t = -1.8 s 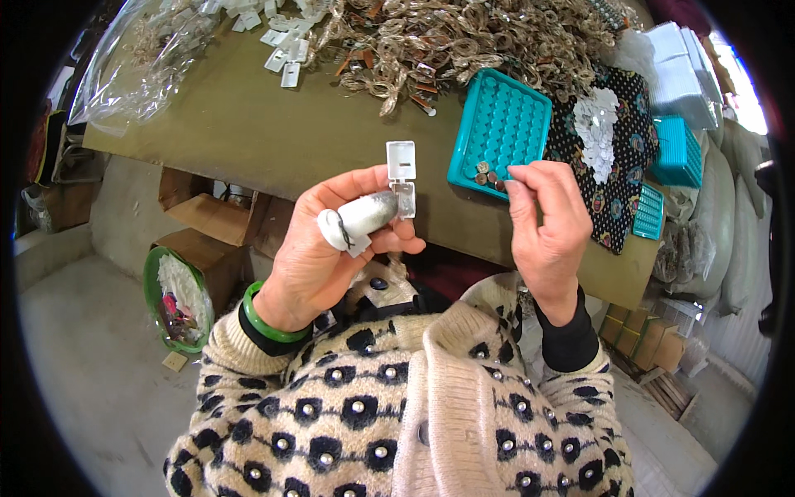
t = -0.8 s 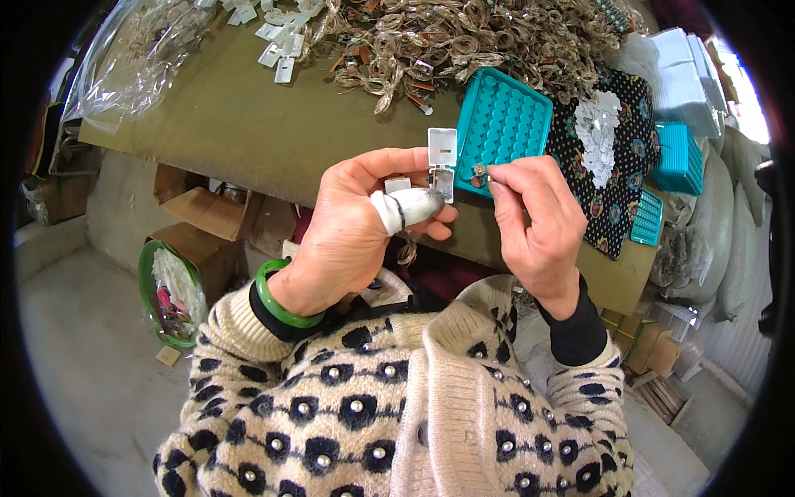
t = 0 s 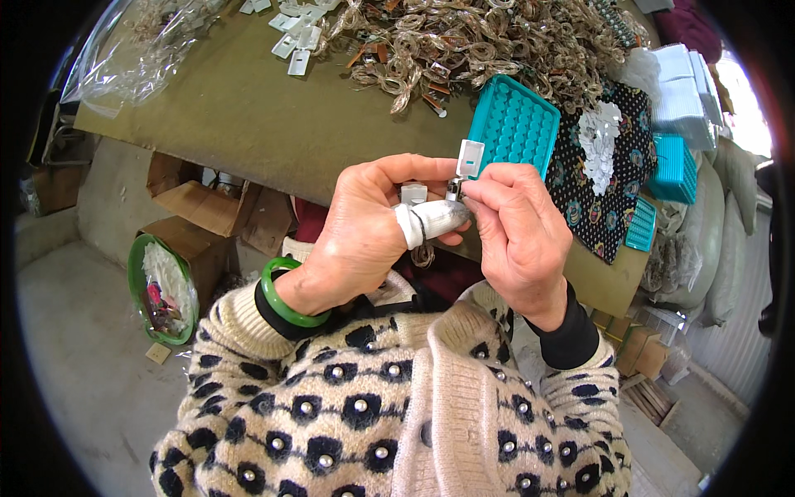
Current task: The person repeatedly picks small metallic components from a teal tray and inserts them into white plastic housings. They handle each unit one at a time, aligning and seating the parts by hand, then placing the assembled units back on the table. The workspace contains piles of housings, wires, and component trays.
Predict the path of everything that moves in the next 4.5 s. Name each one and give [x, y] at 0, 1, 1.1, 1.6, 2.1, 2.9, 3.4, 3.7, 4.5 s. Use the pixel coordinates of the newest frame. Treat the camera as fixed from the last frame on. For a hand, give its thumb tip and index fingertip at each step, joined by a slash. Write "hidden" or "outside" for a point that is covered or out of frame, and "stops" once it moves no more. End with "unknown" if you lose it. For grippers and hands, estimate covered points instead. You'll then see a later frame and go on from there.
white hinged plastic housing with coiled wire: [463, 175] [472, 163] [474, 164] [470, 173] [466, 184] [460, 190] [463, 204] [462, 215] [420, 209]
small stack of button batteries: [456, 188] [475, 181] [477, 182] [467, 189] [457, 200] [456, 202] hidden hidden hidden
left hand: [456, 205]/[457, 170] [435, 172]/[464, 150] [435, 175]/[463, 149] [442, 191]/[457, 164] [441, 208]/[450, 183] [426, 192]/[442, 176] [437, 195]/[444, 178] [447, 207]/[441, 203] [408, 189]/[408, 176]
right hand: [472, 198]/[473, 187] [502, 179]/[510, 172] [503, 181]/[512, 173] [476, 184]/[488, 176] [471, 201]/[470, 157] [480, 170]/[483, 157] [449, 211]/[462, 179] [444, 219]/[462, 186] [423, 231]/[439, 182]

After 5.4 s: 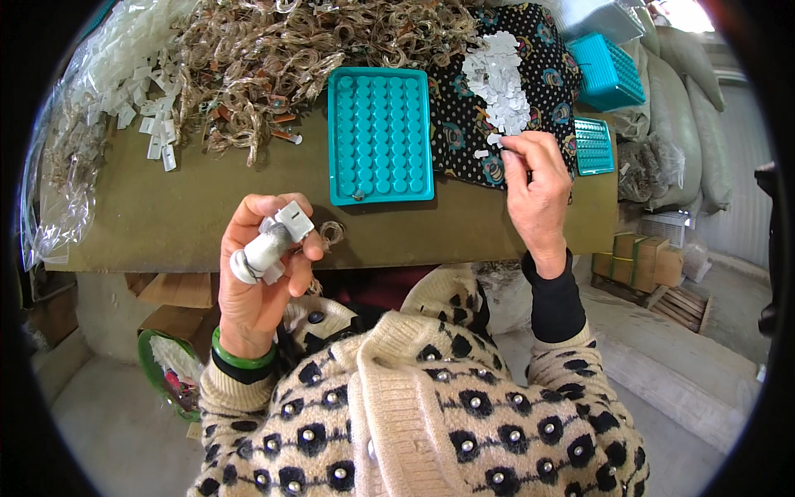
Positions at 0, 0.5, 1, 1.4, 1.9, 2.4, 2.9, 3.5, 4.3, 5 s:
white hinged plastic housing with coiled wire: [294, 221] [306, 225] [317, 234] [303, 231] [311, 230] [319, 230] [90, 150] hidden hidden hidden
coiled light wire with small circuit module: hidden hidden hidden hidden hidden hidden hidden hidden [250, 116] [258, 205]
small white pull tab: [494, 139] [493, 139] [363, 211] [324, 215] [326, 220] [325, 221] hidden hidden hidden hidden
left hand: [257, 234]/[275, 204] [267, 234]/[286, 204] [269, 237]/[304, 199] [257, 234]/[299, 198] [271, 225]/[301, 202] [293, 227]/[310, 211] [109, 144]/[98, 141] [209, 160]/[212, 136] [230, 162]/[217, 152] [277, 224]/[249, 204]
right hand: [509, 154]/[509, 144] [485, 157]/[486, 153] [370, 213]/[371, 204] [331, 216]/[332, 211] [338, 217]/[332, 215] [346, 218]/[333, 218] [369, 227]/[366, 225] [312, 233]/[299, 230] [290, 167]/[238, 137] [298, 207]/[270, 178]

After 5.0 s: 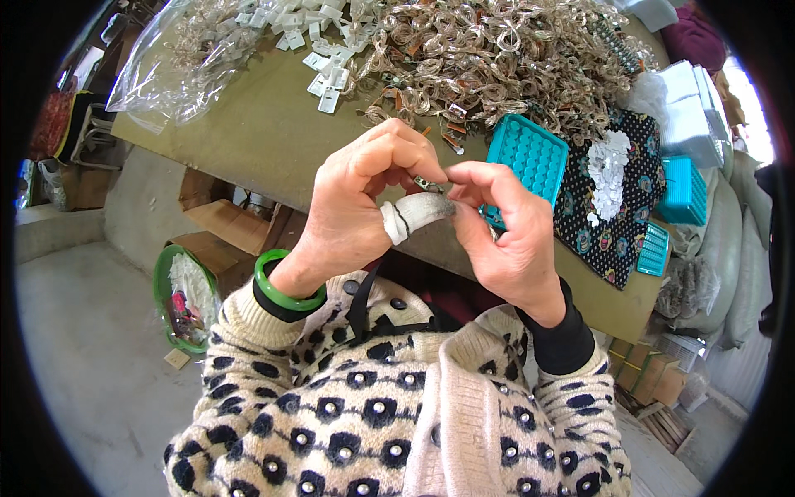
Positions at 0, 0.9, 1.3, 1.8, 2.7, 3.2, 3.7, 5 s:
white hinged plastic housing: [328, 101] [328, 101] [328, 101] [328, 101] [328, 101] [333, 92] [382, 136] [448, 182]
coiled light wire with small circuit module: [432, 186] [447, 215] [447, 224] [445, 221] [437, 225] [444, 221] [449, 209] [474, 221]
left hand: [446, 209]/[434, 182] [425, 202]/[437, 198] [429, 222]/[434, 212] [412, 211]/[427, 202] [402, 217]/[427, 216] [329, 104]/[331, 89] [356, 139]/[368, 126] [426, 209]/[441, 172]
right hand: [456, 205]/[453, 171] [459, 217]/[456, 210] [467, 225]/[463, 219] [466, 217]/[458, 198] [438, 230]/[441, 218] [441, 223]/[451, 214] [447, 210]/[457, 201] [479, 215]/[486, 203]

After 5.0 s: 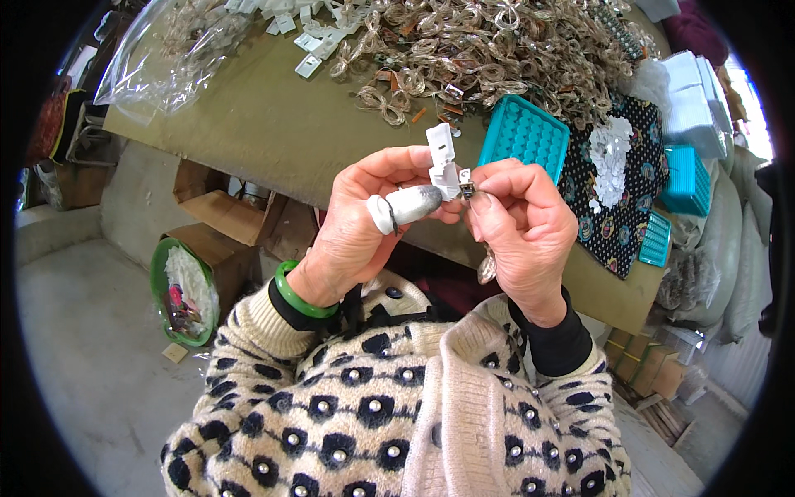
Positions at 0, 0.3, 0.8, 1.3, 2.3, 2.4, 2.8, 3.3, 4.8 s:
white hinged plastic housing: [443, 163] [442, 169] [423, 159] [419, 158] [411, 168] [409, 167] [387, 160] [435, 193] [476, 185]
coiled light wire with small circuit module: [472, 205] [466, 206] [442, 192] [440, 188] [433, 207] [431, 206] [398, 233] [430, 256] hidden
left hand: [421, 192]/[436, 153] [423, 198]/[430, 163] [415, 194]/[411, 160] [417, 184]/[412, 159] [385, 176]/[410, 158] [387, 175]/[407, 153] [376, 179]/[389, 146] [396, 206]/[429, 185] [460, 202]/[465, 178]
right hand: [477, 198]/[484, 186] [469, 197]/[470, 192] [454, 194]/[451, 184] [447, 198]/[456, 195] [440, 201]/[448, 196] [435, 202]/[444, 197] [416, 231]/[421, 213] [499, 210]/[505, 199] [501, 219]/[509, 202]

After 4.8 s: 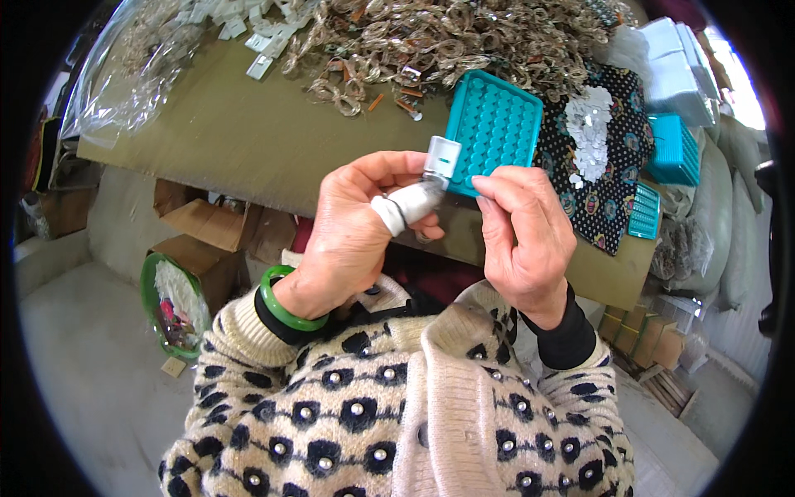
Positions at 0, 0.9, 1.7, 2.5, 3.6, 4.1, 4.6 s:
white hinged plastic housing: [439, 170] [399, 158] [389, 158] [422, 170] [446, 152] [452, 159] [439, 173]
coiled light wire with small circuit module: hidden [431, 220] [427, 222] [436, 237] [454, 212] [450, 224] [447, 236]
empty teal battery tray: [493, 134] [588, 145] [676, 146] stops
small stack of button batteries: hidden hidden hidden hidden [530, 124] [469, 169] [453, 186]
left hand: [424, 190]/[429, 164] [390, 171]/[394, 152] [376, 172]/[379, 151] [406, 186]/[420, 161] [427, 174]/[444, 142] [448, 184]/[452, 153] [435, 185]/[441, 167]
right hand: [472, 204]/[477, 185] [631, 204]/[630, 202] [634, 211]/[639, 215] [596, 156]/[596, 156] [537, 132]/[536, 124] [481, 176]/[485, 161] [472, 194]/[466, 175]

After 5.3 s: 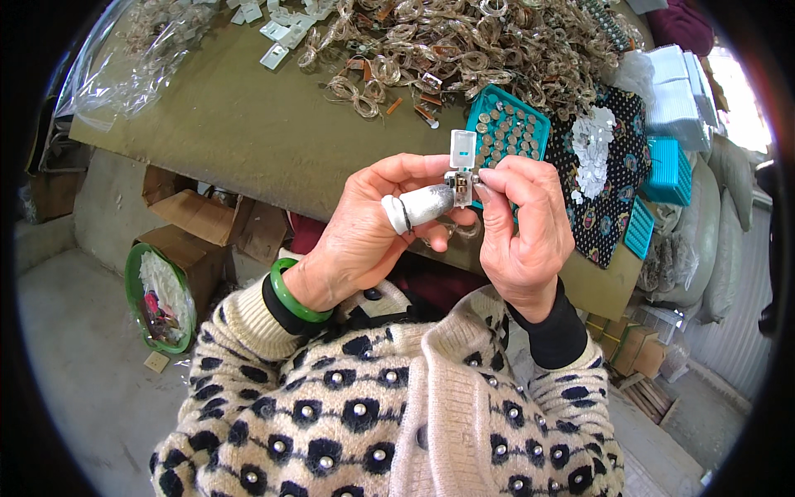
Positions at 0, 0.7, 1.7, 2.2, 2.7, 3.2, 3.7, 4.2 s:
white hinged plastic housing: [462, 169] [489, 202] [469, 210] [455, 219] [437, 200] [446, 205] [458, 216] [449, 209]
coiled light wire with small circuit module: [465, 227] hidden hidden [442, 267] [462, 221] [466, 222] hidden hidden
small stack of button batteries: [463, 184] [476, 218] [465, 217] hidden hidden hidden hidden hidden
small white pull tab: hidden hidden hidden hidden hidden [580, 199] [507, 213] [468, 203]
left hand: [431, 184]/[452, 158] [458, 223]/[469, 199] [439, 211]/[447, 189] [439, 212]/[435, 197] [404, 199]/[424, 176] [418, 202]/[434, 182] [435, 209]/[450, 190] [427, 193]/[447, 183]
right hand: [479, 182]/[490, 170] [494, 220]/[493, 179] [479, 195]/[483, 186] [439, 217]/[451, 183] [571, 206]/[581, 192] [581, 203]/[585, 202] [512, 216]/[514, 205] [477, 203]/[479, 185]

